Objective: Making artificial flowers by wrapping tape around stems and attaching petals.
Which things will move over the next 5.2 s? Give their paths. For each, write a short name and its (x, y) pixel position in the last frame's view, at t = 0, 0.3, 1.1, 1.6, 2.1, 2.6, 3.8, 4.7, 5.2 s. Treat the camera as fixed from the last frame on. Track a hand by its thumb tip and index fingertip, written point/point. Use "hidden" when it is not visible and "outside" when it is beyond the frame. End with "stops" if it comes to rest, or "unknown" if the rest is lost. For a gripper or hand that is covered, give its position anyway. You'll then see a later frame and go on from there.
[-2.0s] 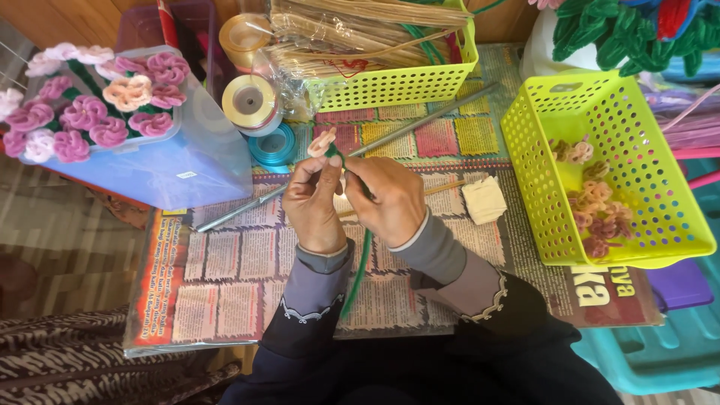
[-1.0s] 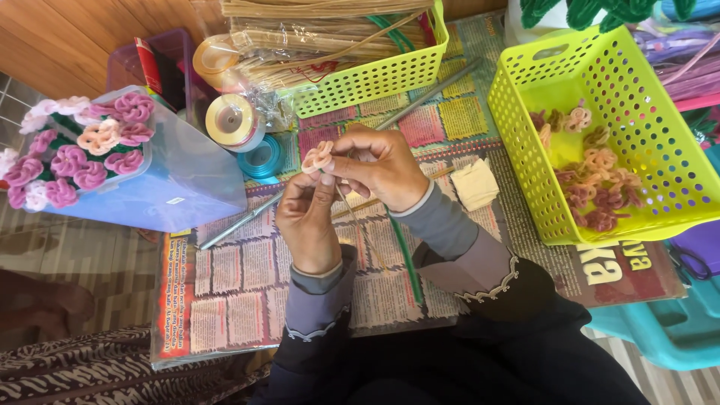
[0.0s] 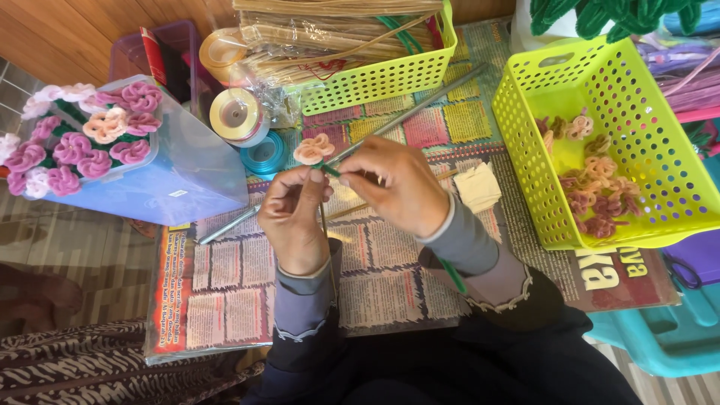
peach flower on wooden skewer with green pipe cleaner stem: (319, 166) (335, 179) (373, 219) (340, 135) (344, 130) (344, 141) (321, 145) (320, 144) (330, 146)
left hand: (315, 176)/(315, 173) (332, 179)/(325, 177) (370, 229)/(382, 231) (338, 143)/(339, 143) (342, 138)/(342, 135) (344, 147)/(345, 146) (324, 149)/(325, 151) (328, 153)/(322, 150) (327, 154)/(328, 149)
right hand: (341, 179)/(341, 170) (342, 203)/(345, 192) (362, 208)/(350, 223) (350, 146)/(351, 146) (347, 154)/(351, 140) (360, 155)/(356, 148) (341, 164)/(343, 145) (347, 156)/(344, 148) (356, 155)/(350, 153)

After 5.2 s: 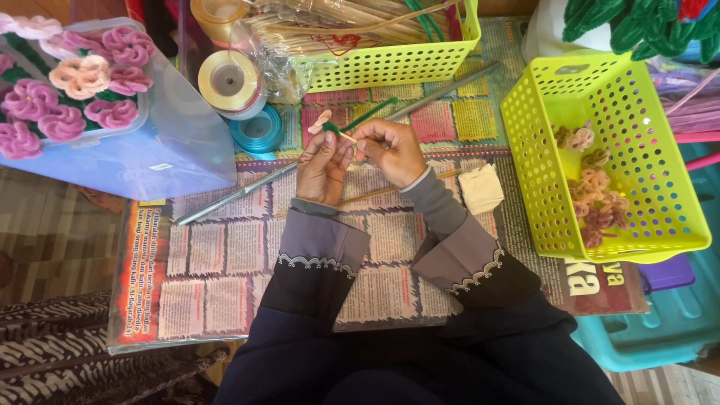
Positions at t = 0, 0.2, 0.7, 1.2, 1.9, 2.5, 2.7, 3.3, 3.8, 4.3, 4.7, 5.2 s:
peach flower on wooden skewer with green pipe cleaner stem: (333, 129) (334, 132) (339, 140) (340, 141) (336, 143) (320, 132) (320, 132) (310, 134) (316, 131) (315, 131) (316, 125) (320, 132)
left hand: (328, 138)/(329, 133) (330, 140)/(333, 135) (341, 146)/(335, 123) (342, 148)/(342, 133) (342, 149)/(336, 129) (325, 139)/(316, 131) (328, 141)/(315, 123) (319, 140)/(293, 116) (326, 141)/(310, 114) (325, 142)/(303, 118) (322, 136)/(298, 130) (327, 142)/(314, 134)
right hand: (360, 141)/(355, 139) (361, 144)/(357, 142) (369, 153)/(362, 156) (369, 154)/(362, 160) (364, 156)/(356, 161) (356, 150)/(356, 153) (359, 152)/(356, 159) (352, 155)/(356, 155) (360, 151)/(357, 162) (356, 153)/(351, 161) (348, 155)/(346, 155) (354, 155)/(349, 166)

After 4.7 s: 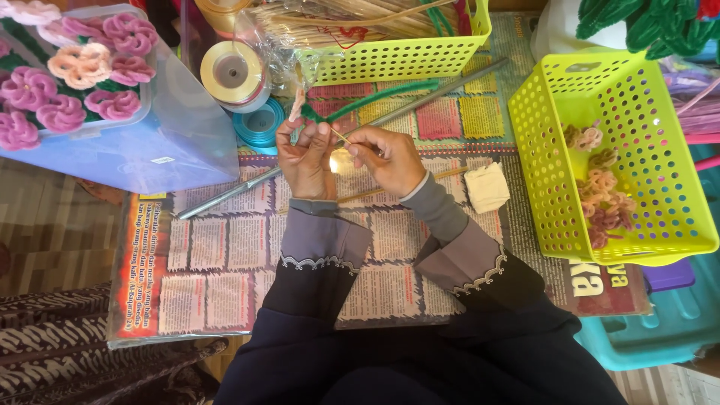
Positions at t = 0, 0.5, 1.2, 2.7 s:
peach flower on wooden skewer with green pipe cleaner stem: (317, 117) (321, 124) (331, 130) (337, 129)
left hand: (323, 129)/(299, 122) (328, 134)/(315, 126) (342, 139)/(324, 128) (336, 139)/(335, 132)
right hand: (350, 148)/(348, 149) (356, 149)/(351, 160) (353, 144)/(357, 136) (350, 146)/(353, 128)

